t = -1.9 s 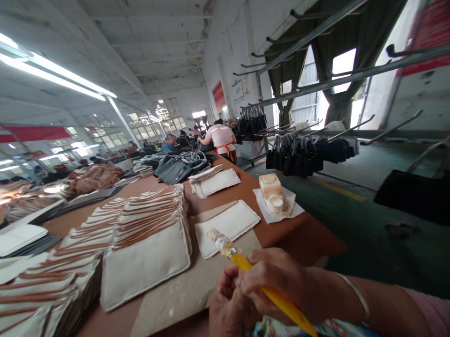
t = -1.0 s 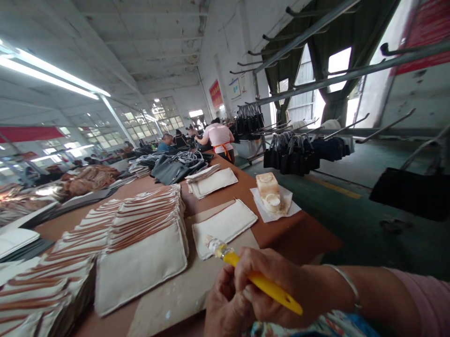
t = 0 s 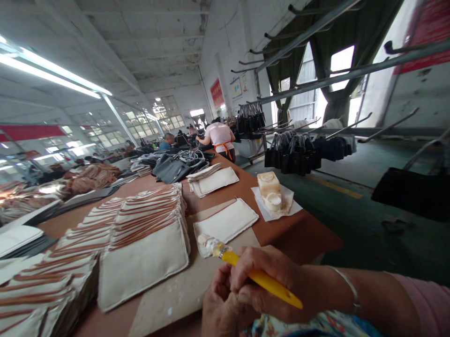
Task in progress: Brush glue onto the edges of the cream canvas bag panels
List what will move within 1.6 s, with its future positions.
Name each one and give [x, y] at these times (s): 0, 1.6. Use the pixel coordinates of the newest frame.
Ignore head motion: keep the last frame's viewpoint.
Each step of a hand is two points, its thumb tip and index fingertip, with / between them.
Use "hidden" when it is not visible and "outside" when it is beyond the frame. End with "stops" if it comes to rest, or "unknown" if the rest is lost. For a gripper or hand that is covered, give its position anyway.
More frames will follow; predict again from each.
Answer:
yellow-handled glue brush: [247, 270] [257, 262]
left hand: [242, 292]/[235, 266] [240, 277]/[234, 262]
right hand: [251, 303]/[243, 293] [259, 289]/[257, 285]

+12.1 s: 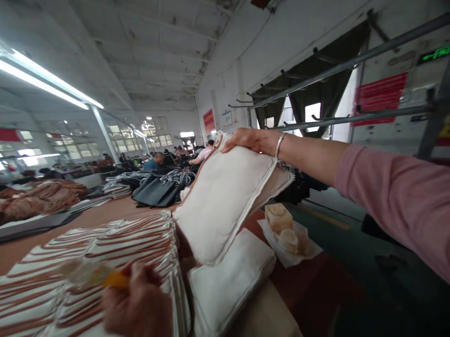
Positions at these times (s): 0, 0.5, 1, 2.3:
yellow-handled glue brush: hidden [127, 332] [213, 236] [217, 240]
stack of cream canvas panels: [226, 197] [228, 278] [248, 281] [248, 281]
right hand: [223, 154]/[222, 154] [256, 239]/[260, 237] [239, 218]/[239, 210] [214, 227]/[212, 223]

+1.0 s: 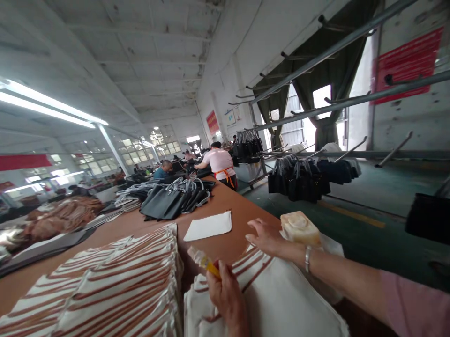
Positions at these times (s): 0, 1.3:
left hand: [223, 256]/[226, 260] [223, 266]/[230, 265]
right hand: [248, 237]/[248, 226] [222, 242]/[220, 237]

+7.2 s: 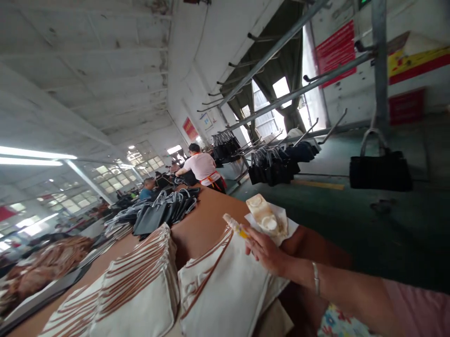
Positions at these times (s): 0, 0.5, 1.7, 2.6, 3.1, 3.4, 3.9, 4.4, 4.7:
yellow-handled glue brush: [246, 237] [317, 232] [330, 228] [275, 210] [279, 222] [283, 218] [288, 208] [267, 223] [270, 229]
cream canvas panel with brown trim: hidden [234, 283] [246, 287] [247, 284] [221, 273] [229, 278] [243, 285] [246, 292] [248, 295]
left hand: [193, 313]/[193, 303] [223, 266]/[222, 261] [234, 273]/[236, 272] [239, 270]/[236, 280] [210, 255]/[206, 262] [236, 249]/[238, 252] [242, 252]/[245, 262] [243, 259]/[247, 269] [249, 270]/[251, 272]
right hand: [246, 239]/[240, 232] [316, 231]/[307, 228] [324, 234]/[318, 222] [269, 216]/[270, 218] [275, 226]/[273, 226] [279, 220]/[278, 222] [283, 208]/[285, 213] [261, 222]/[263, 228] [265, 225]/[268, 230]

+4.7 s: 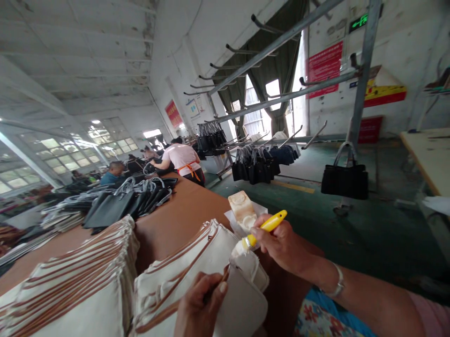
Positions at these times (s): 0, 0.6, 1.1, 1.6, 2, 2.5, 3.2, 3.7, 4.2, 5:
yellow-handled glue brush: [259, 233] [258, 240] [272, 229] [312, 200] [291, 224] [280, 234] [245, 251] [246, 254] [249, 259] [264, 260]
cream canvas panel with brown trim: [221, 311] [231, 336] outside outside outside outside hidden hidden hidden hidden
cream canvas panel with brown trim: hidden hidden hidden [207, 308] [213, 322] [213, 323] [217, 329] [222, 333] outside outside
left hand: [228, 282]/[229, 284] [239, 309]/[242, 312] [206, 289]/[214, 324] [148, 294]/outside [201, 288]/[204, 278] [202, 292]/[204, 298] [220, 287]/[221, 289] [228, 296]/[228, 302] [234, 310]/[230, 319] outside
right hand: [254, 228]/[256, 235] [249, 228]/[257, 231] [271, 215]/[281, 225] [314, 192]/[319, 199] [292, 215]/[296, 223] [280, 224]/[286, 234] [239, 244]/[243, 252] [242, 246]/[246, 254] [238, 251]/[243, 252] [259, 245]/[274, 264]

